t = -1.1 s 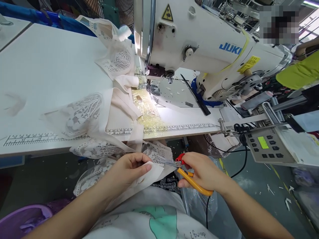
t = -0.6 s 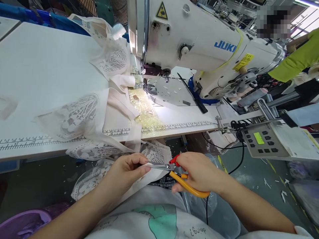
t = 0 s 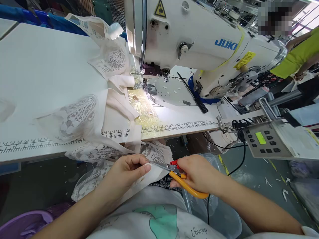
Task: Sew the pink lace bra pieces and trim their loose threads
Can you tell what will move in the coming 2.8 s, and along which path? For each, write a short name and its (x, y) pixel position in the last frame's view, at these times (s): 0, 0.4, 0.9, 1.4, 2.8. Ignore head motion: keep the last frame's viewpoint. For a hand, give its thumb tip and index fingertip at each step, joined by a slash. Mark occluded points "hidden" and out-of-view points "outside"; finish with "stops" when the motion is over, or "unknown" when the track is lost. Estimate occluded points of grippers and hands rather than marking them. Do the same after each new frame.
orange and red scissors: (176, 172) (170, 169) (173, 164) (170, 163) (235, 169)
pale pink lace bra: (97, 178) (94, 180) (87, 187) (90, 187) (138, 175)
left hand: (153, 165)/(147, 172) (150, 164)/(148, 165) (149, 176)/(147, 169) (144, 179)/(140, 178) (126, 204)/(135, 191)
right hand: (167, 185)/(186, 175) (155, 175)/(163, 169) (158, 178)/(164, 170) (155, 176)/(162, 170) (221, 162)/(225, 161)

